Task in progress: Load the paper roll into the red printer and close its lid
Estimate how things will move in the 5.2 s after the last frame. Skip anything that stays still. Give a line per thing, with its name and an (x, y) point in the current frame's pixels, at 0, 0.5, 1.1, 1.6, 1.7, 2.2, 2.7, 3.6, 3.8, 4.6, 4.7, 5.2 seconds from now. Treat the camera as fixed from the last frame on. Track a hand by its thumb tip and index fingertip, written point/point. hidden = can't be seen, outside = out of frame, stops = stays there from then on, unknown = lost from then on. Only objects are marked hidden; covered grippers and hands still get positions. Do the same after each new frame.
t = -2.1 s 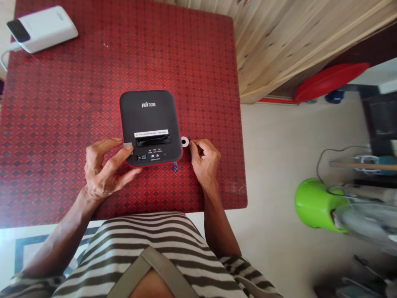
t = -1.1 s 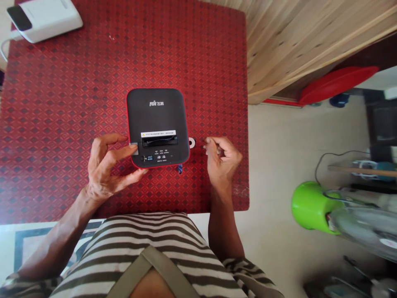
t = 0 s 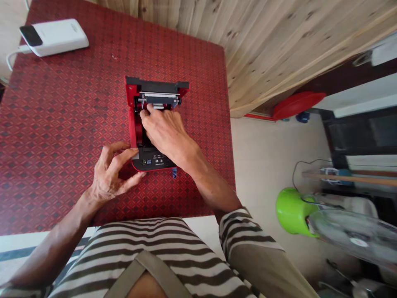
dark paper roll with white ends: (151, 131) (150, 127) (205, 112) (189, 121) stops
dark paper roll with white ends and crumpled tail: (185, 149) (185, 149) (185, 149) (185, 149) (185, 149) (185, 149) (198, 151) (152, 130) (150, 133) (153, 133) stops
left hand: (142, 169)/(137, 150) (144, 170)/(138, 148) (144, 170)/(137, 144) (141, 167)/(137, 145) (141, 168)/(137, 146) (143, 169)/(137, 145) (143, 169)/(135, 143) (143, 172)/(139, 147) (143, 171)/(139, 146) (142, 170)/(137, 145) (141, 169)/(138, 145) (141, 146)/(129, 99)
right hand: (149, 121)/(139, 118) (152, 125)/(137, 114) (188, 113)/(203, 108) (180, 122)/(188, 117) (179, 125)/(185, 117) (182, 158)/(180, 147) (193, 165)/(183, 138) (159, 131)/(145, 128) (155, 129)/(145, 129) (147, 146)/(145, 154) (149, 143)/(145, 151) (157, 135)/(149, 139)

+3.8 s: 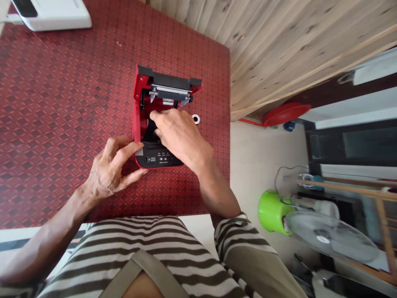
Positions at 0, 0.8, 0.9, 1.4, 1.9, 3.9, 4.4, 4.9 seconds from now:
red and black printer with hinged lid: (161, 124) (157, 123) (157, 122) (160, 122) (162, 127) (153, 128) (156, 128) (157, 129)
dark paper roll with white ends and crumpled tail: (153, 128) (157, 128) (155, 130) (158, 129) (164, 139) hidden hidden hidden
left hand: (144, 168)/(143, 142) (144, 167)/(142, 141) (143, 166)/(143, 140) (150, 142)/(140, 90) (157, 135)/(160, 96) (139, 163)/(131, 148) (142, 167)/(135, 149) (145, 168)/(139, 149)
right hand: (158, 125)/(147, 124) (151, 143)/(147, 150) (153, 140)/(148, 148) (162, 132)/(154, 135) (172, 153)/(158, 152) unknown

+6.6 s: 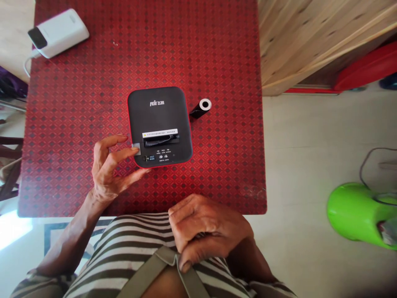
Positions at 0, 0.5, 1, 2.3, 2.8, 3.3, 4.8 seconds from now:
red and black printer with hinged lid: (160, 127) (158, 121) stops
dark paper roll with white ends: (201, 108) (201, 108) (201, 108) (201, 108) (201, 108) (198, 106) (157, 123)
dark paper roll with white ends and crumpled tail: hidden (157, 126) (157, 126) (216, 130) (198, 141) stops
left hand: (146, 166)/(136, 149) (148, 166)/(136, 149) (148, 168)/(130, 139) (143, 170)/(135, 138) (141, 169)/(134, 135) (141, 169)/(135, 138) (142, 171)/(136, 140)
right hand: outside/(181, 259) (198, 273)/(202, 261) unknown

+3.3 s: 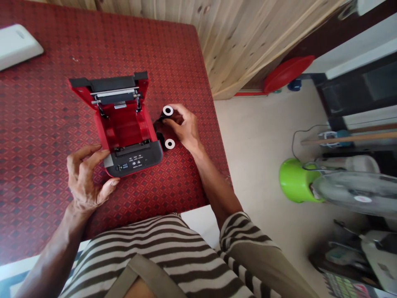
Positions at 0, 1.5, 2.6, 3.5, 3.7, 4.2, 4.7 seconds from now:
red and black printer with hinged lid: (124, 130) (126, 131) (127, 137) stops
dark paper roll with white ends: (165, 114) (127, 133) hidden hidden hidden hidden hidden
left hand: (117, 180)/(107, 151) (118, 182)/(108, 153) (139, 179)/(126, 144) (128, 175)/(102, 155) (124, 173)/(111, 161) stops
right hand: (160, 122)/(161, 110) (135, 128)/(117, 133) (138, 155)/(132, 157) (158, 163)/(152, 153) (155, 166)/(155, 150) (157, 169)/(156, 152) (157, 168)/(159, 150)

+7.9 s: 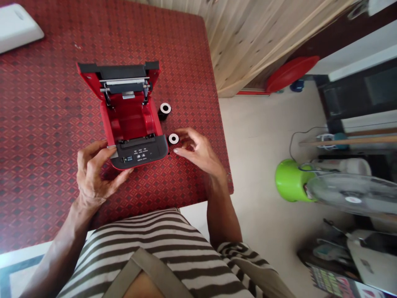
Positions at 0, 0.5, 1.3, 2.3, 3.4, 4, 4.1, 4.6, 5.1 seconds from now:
red and black printer with hinged lid: (130, 120) (131, 120) (133, 121) (128, 121) (133, 129) (134, 129) (134, 129) (134, 129) (133, 122)
dark paper roll with white ends and crumpled tail: (172, 141) (181, 139) (130, 126) (130, 128) hidden hidden hidden hidden (132, 126)
left hand: (129, 165)/(114, 146) (130, 166)/(115, 148) (130, 168)/(119, 148) (108, 115)/(79, 44) (136, 167)/(122, 138) (129, 169)/(112, 152) stops
right hand: (172, 149)/(171, 136) (173, 147)/(174, 132) (132, 121)/(128, 129) (140, 141)/(127, 152) (174, 149)/(166, 152) (165, 150)/(165, 160) (164, 151)/(165, 160) (164, 151)/(165, 160) (171, 145)/(168, 154)

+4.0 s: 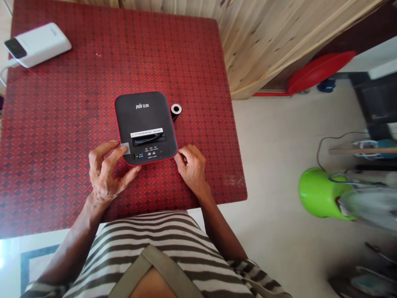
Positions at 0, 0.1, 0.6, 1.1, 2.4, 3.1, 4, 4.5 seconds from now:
red and black printer with hinged lid: (146, 128) (145, 128) (146, 128) (145, 122) (144, 120) (142, 120) (144, 120) (146, 121)
dark paper roll with white ends: (174, 112) (174, 112) (174, 112) (174, 112) (174, 112) (174, 112) (156, 118) (145, 125)
dark paper roll with white ends and crumpled tail: hidden hidden hidden (144, 126) (186, 125) (181, 141) hidden hidden
right hand: (174, 151)/(174, 160) (174, 151)/(174, 160) (174, 151)/(175, 160) (180, 145)/(178, 154) (175, 136)/(180, 124) (181, 148)/(183, 134) (158, 125)/(143, 113) (146, 121)/(138, 127)

